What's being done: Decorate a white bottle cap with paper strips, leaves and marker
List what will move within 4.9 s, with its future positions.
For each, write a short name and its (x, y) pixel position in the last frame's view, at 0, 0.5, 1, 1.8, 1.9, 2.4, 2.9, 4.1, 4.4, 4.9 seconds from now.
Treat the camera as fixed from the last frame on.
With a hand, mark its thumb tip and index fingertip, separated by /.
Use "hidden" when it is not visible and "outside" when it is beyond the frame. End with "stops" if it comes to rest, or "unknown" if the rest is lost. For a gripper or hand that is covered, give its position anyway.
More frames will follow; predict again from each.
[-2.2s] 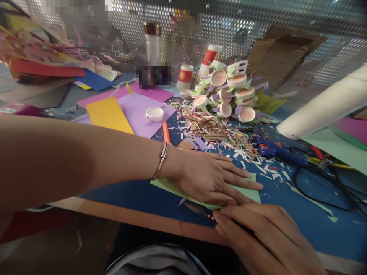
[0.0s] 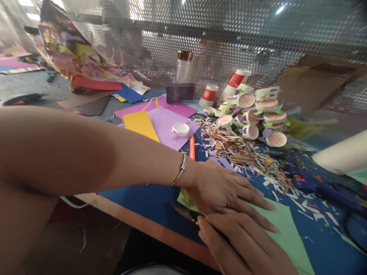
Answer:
light green paper strip: hidden hidden (265, 211) (249, 184) (238, 178) (264, 151) (256, 152) (260, 183) (259, 183) (257, 184)
left hand: (243, 226)/(266, 239) (250, 228)/(273, 227) (252, 214)/(249, 206) (256, 166)/(252, 165) (249, 160)/(248, 158) (248, 162)/(255, 164) (248, 171)/(245, 168) (263, 170)/(244, 179) (268, 161)/(244, 177) (268, 161)/(246, 177)

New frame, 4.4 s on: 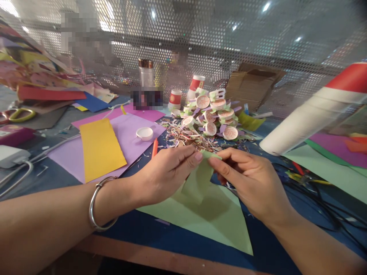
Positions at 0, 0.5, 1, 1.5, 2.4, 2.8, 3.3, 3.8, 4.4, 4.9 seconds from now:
light green paper strip: (200, 175) (198, 176) (199, 173) (202, 175) (202, 177) (197, 179) (193, 152) (201, 156) (204, 160) (204, 158)
left hand: (204, 155)/(189, 172) (204, 154)/(190, 171) (205, 181)/(191, 172) (209, 201)/(205, 190) (208, 200)/(181, 191) (206, 171)/(200, 178) (200, 155)/(196, 160) (196, 157)/(197, 161) (203, 164)/(199, 173) (197, 158)/(188, 169)
right hand: (208, 159)/(211, 170) (207, 161)/(210, 171) (207, 160)/(210, 172) (211, 157)/(213, 167) (210, 159)/(212, 166) (216, 154)/(214, 162) (208, 172)/(199, 171) (205, 166)/(206, 170) (209, 162)/(213, 171) (213, 155)/(213, 160)

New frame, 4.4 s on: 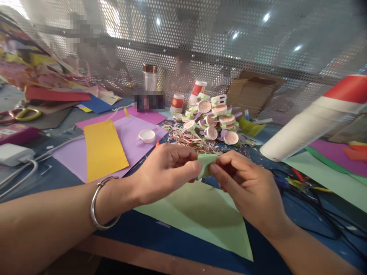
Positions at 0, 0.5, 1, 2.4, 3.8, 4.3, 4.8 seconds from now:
light green paper strip: (205, 163) (206, 162) (203, 166) (198, 166) (205, 170) (202, 178) (198, 188)
left hand: (205, 167)/(201, 177) (199, 162)/(190, 172) (208, 167)/(196, 165) (201, 150)/(201, 171) (210, 175)/(195, 186) (205, 181)/(181, 196) (209, 184)/(191, 188)
right hand: (211, 166)/(214, 175) (214, 160)/(214, 164) (212, 162)/(212, 170) (206, 166)/(206, 170) (212, 166)/(213, 172) (207, 170)/(209, 177) (201, 174)/(206, 185)

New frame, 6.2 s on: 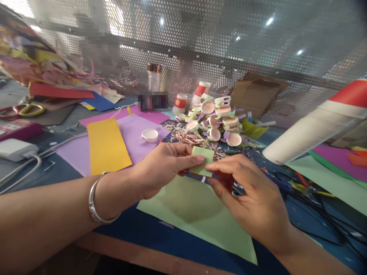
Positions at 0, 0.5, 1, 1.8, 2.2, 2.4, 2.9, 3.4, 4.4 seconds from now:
light green paper strip: (202, 162) (207, 161) (210, 161) (209, 162) (210, 160) (209, 164) stops
left hand: (207, 157)/(198, 167) (205, 156)/(208, 160) (217, 166)/(213, 167) (212, 163)/(211, 169) (218, 163)/(209, 160) (214, 162)/(205, 171) (211, 160)/(205, 165) (212, 167)/(203, 167) (211, 160)/(207, 154)
right hand: (213, 176)/(206, 170) (213, 170)/(213, 173) (216, 167)/(218, 174) (212, 166)/(212, 174) (216, 165)/(217, 174) (214, 166)/(215, 174) (213, 165)/(214, 175) (213, 165)/(213, 175) (215, 166)/(216, 176)

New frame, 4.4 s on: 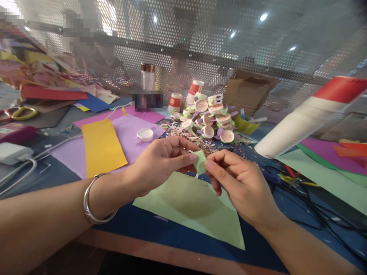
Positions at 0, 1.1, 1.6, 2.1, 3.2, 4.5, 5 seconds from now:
light green paper strip: (200, 162) (191, 160) (200, 158) (195, 161) (195, 161) (204, 151) (200, 155)
left hand: (201, 156)/(198, 151) (199, 143)/(194, 156) (204, 154)/(197, 158) (199, 155)/(193, 162) (200, 178)/(202, 153) (181, 185)/(198, 178) (190, 166)/(185, 174)
right hand: (206, 161)/(207, 171) (200, 169)/(200, 166) (204, 162)/(204, 164) (206, 162)/(207, 166) (215, 154)/(217, 163) (232, 147)/(233, 154) (217, 160)/(219, 166)

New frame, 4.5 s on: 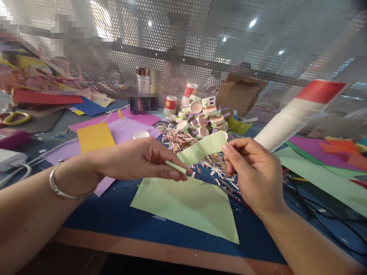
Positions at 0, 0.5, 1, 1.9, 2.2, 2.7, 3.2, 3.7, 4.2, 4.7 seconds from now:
light green paper strip: (198, 150) (194, 155) (185, 167) (183, 173) (183, 176) (184, 175) (210, 143) (191, 179) (191, 173) (183, 178)
left hand: (176, 184)/(193, 176) (185, 166)/(180, 174) (197, 162)/(176, 167) (198, 161)/(184, 168) (194, 159)/(189, 170) (196, 164)/(188, 170) (175, 151)/(171, 153) (195, 181)/(186, 185) (192, 194)/(180, 198) (197, 167)/(183, 173)
right hand: (224, 147)/(225, 153) (209, 158)/(212, 165) (204, 164)/(205, 170) (201, 162)/(202, 169) (200, 162)/(201, 169) (200, 162)/(200, 166) (222, 143)/(225, 147) (199, 165)/(199, 170) (204, 158)/(205, 163) (200, 162)/(198, 161)

